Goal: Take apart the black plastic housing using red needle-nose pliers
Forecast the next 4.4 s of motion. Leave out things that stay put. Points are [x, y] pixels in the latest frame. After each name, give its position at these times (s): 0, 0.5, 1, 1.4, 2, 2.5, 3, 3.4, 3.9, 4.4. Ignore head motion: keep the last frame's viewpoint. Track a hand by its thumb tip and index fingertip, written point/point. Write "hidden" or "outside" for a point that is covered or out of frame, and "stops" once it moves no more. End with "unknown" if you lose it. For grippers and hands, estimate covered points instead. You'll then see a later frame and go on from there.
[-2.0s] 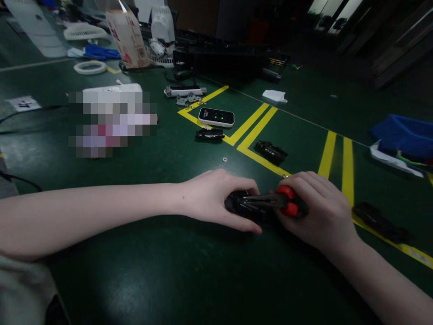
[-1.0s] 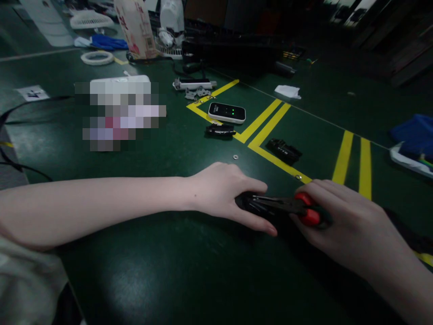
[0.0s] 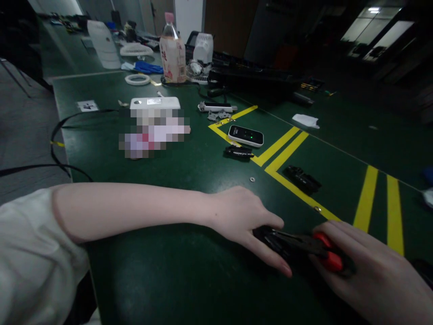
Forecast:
red-handled needle-nose pliers: [316, 247] [314, 246] [314, 244] [317, 245] [318, 247] [331, 243] [338, 239] [346, 237] [339, 247] [336, 247]
black plastic housing: [273, 241] [274, 241] [273, 238] [274, 240] [269, 235] [283, 226] [284, 227] [277, 202] [284, 210] [285, 219]
left hand: [289, 279]/[257, 235] [291, 284]/[259, 234] [289, 277]/[257, 230] [293, 279]/[258, 233] [281, 275]/[267, 237] [293, 252]/[295, 240] [305, 208]/[296, 228] [292, 232]/[288, 196] [292, 193]/[282, 220] [299, 203]/[296, 208]
right hand: [316, 249]/[314, 245] [317, 246]/[314, 240] [318, 245]/[316, 245] [328, 247]/[324, 247] [327, 249]/[323, 248] [333, 249]/[337, 251] [339, 246]/[344, 246] [343, 246]/[349, 244] [344, 253]/[346, 252] [342, 256]/[347, 258]

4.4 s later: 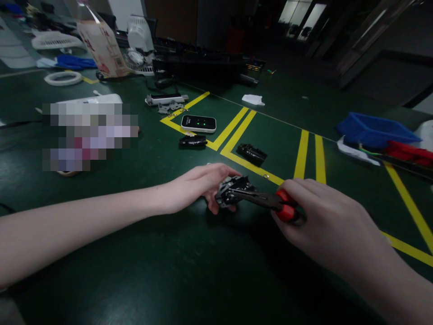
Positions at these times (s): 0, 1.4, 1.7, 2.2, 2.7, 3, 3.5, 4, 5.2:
red-handled needle-nose pliers: [276, 202] [266, 214] [271, 208] [274, 213] [269, 214] [271, 213] [269, 214] [265, 213] [271, 210]
black plastic housing: [232, 191] [227, 215] [224, 210] [224, 216] [223, 217] [223, 216] [223, 217] [223, 216] [226, 212]
left hand: [236, 174]/[243, 179] [243, 244]/[238, 221] [246, 238]/[238, 218] [236, 248]/[236, 224] [240, 251]/[238, 224] [239, 250]/[237, 223] [239, 252]/[237, 223] [239, 247]/[237, 223] [243, 242]/[242, 218]
right hand: [280, 208]/[283, 208] [271, 216]/[272, 217] [276, 212]/[279, 212] [279, 215]/[279, 216] [277, 217]/[280, 220] [277, 215]/[278, 215] [272, 218]/[273, 217] [269, 218]/[272, 219] [275, 213]/[278, 215]

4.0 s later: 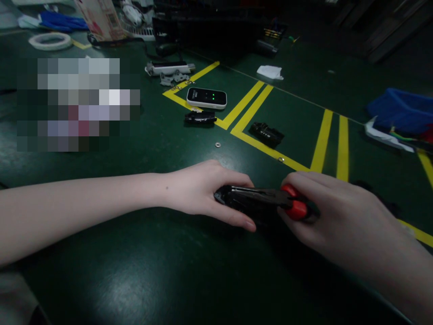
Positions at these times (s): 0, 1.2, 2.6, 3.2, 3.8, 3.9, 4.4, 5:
red-handled needle-nose pliers: [282, 199] [290, 196] [291, 187] [294, 197] [298, 196] [297, 197] [298, 193] [291, 193]
black plastic housing: [235, 200] [238, 196] [241, 188] [245, 169] [244, 168] [237, 166] [233, 186] [232, 190]
left hand: [254, 233]/[250, 208] [258, 228]/[255, 203] [260, 220]/[259, 186] [261, 195]/[267, 175] [252, 142]/[267, 165] [253, 140]/[261, 159] [249, 217]/[247, 188] [244, 186]/[246, 185]
right hand: [287, 204]/[290, 206] [294, 200]/[298, 201] [278, 187]/[278, 183] [278, 194]/[276, 183] [285, 191]/[281, 179] stops

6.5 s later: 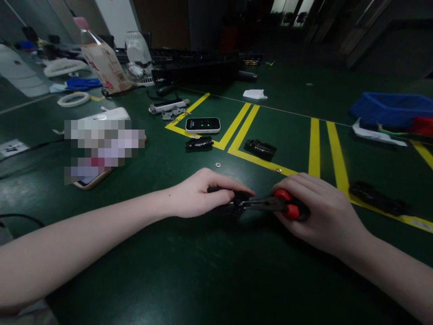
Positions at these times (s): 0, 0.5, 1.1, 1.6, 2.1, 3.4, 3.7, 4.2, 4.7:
red-handled needle-nose pliers: [279, 204] [278, 204] [280, 201] [281, 203] [281, 201] [290, 190] [285, 194] [285, 198] [286, 193]
black plastic housing: [230, 202] [231, 203] [233, 201] [232, 207] [234, 204] [245, 175] [248, 184] [246, 204] [249, 203]
left hand: [235, 194]/[255, 195] [237, 195]/[256, 199] [236, 192]/[255, 197] [237, 193]/[253, 201] [237, 192]/[254, 199] [242, 182]/[250, 164] [241, 171]/[246, 167] [249, 227]/[259, 203] [247, 203]/[262, 183]
right hand: [276, 204]/[274, 196] [275, 204]/[274, 196] [276, 202]/[278, 199] [280, 202]/[280, 198] [277, 202]/[279, 198] [281, 195]/[288, 195] [280, 197]/[284, 196] stops

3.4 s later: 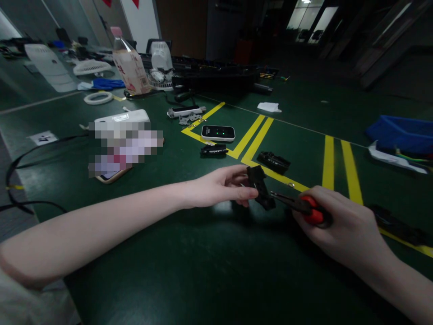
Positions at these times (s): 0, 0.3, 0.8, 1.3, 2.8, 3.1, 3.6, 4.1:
red-handled needle-nose pliers: [304, 207] [299, 211] [298, 215] [299, 210] [296, 211] [298, 213] [297, 212] [301, 205]
black plastic housing: [260, 188] [263, 197] [261, 217] [263, 215] [250, 199] [253, 202] [251, 200] [236, 178]
left hand: [259, 194]/[266, 177] [258, 183]/[261, 180] [265, 240]/[273, 216] [262, 215]/[277, 198] [259, 177]/[264, 166] [269, 226]/[273, 187] [263, 198]/[271, 216] [238, 165]/[256, 179]
right hand: [294, 211]/[301, 212] [293, 213]/[297, 213] [292, 216]/[297, 215] [293, 213]/[298, 213] [293, 214]/[297, 212] [292, 215]/[298, 214] [294, 214]/[300, 214] [297, 207]/[298, 200]

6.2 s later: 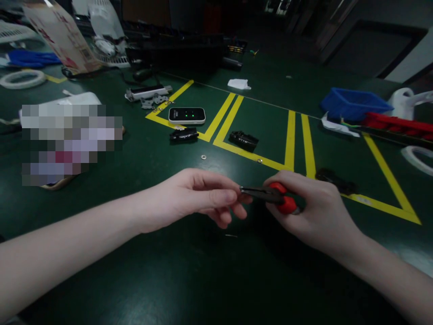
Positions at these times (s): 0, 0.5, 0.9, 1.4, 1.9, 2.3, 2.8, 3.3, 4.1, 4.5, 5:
red-handled needle-nose pliers: [273, 196] [269, 200] [271, 200] [270, 202] [273, 200] [277, 194] [290, 184] [289, 190] [269, 229] stops
thin metal pin: hidden [236, 194] [235, 197] [234, 199] [234, 191] [254, 210] hidden hidden [240, 247] [240, 244] [239, 248]
left hand: [239, 196]/[251, 200] [235, 194]/[235, 204] [231, 195]/[230, 205] [231, 197]/[230, 206] [225, 188]/[228, 201] [221, 187]/[221, 194] [256, 207]/[251, 203] [253, 212]/[245, 206] [238, 239]/[227, 249] [236, 239]/[226, 249] [234, 244]/[225, 251]
right hand: [268, 198]/[265, 198] [261, 203]/[260, 202] [261, 203]/[260, 201] [261, 204]/[260, 201] [262, 202]/[262, 201] [266, 198]/[266, 195] [273, 186]/[279, 178] [273, 191]/[273, 181] [258, 217]/[258, 204] stops

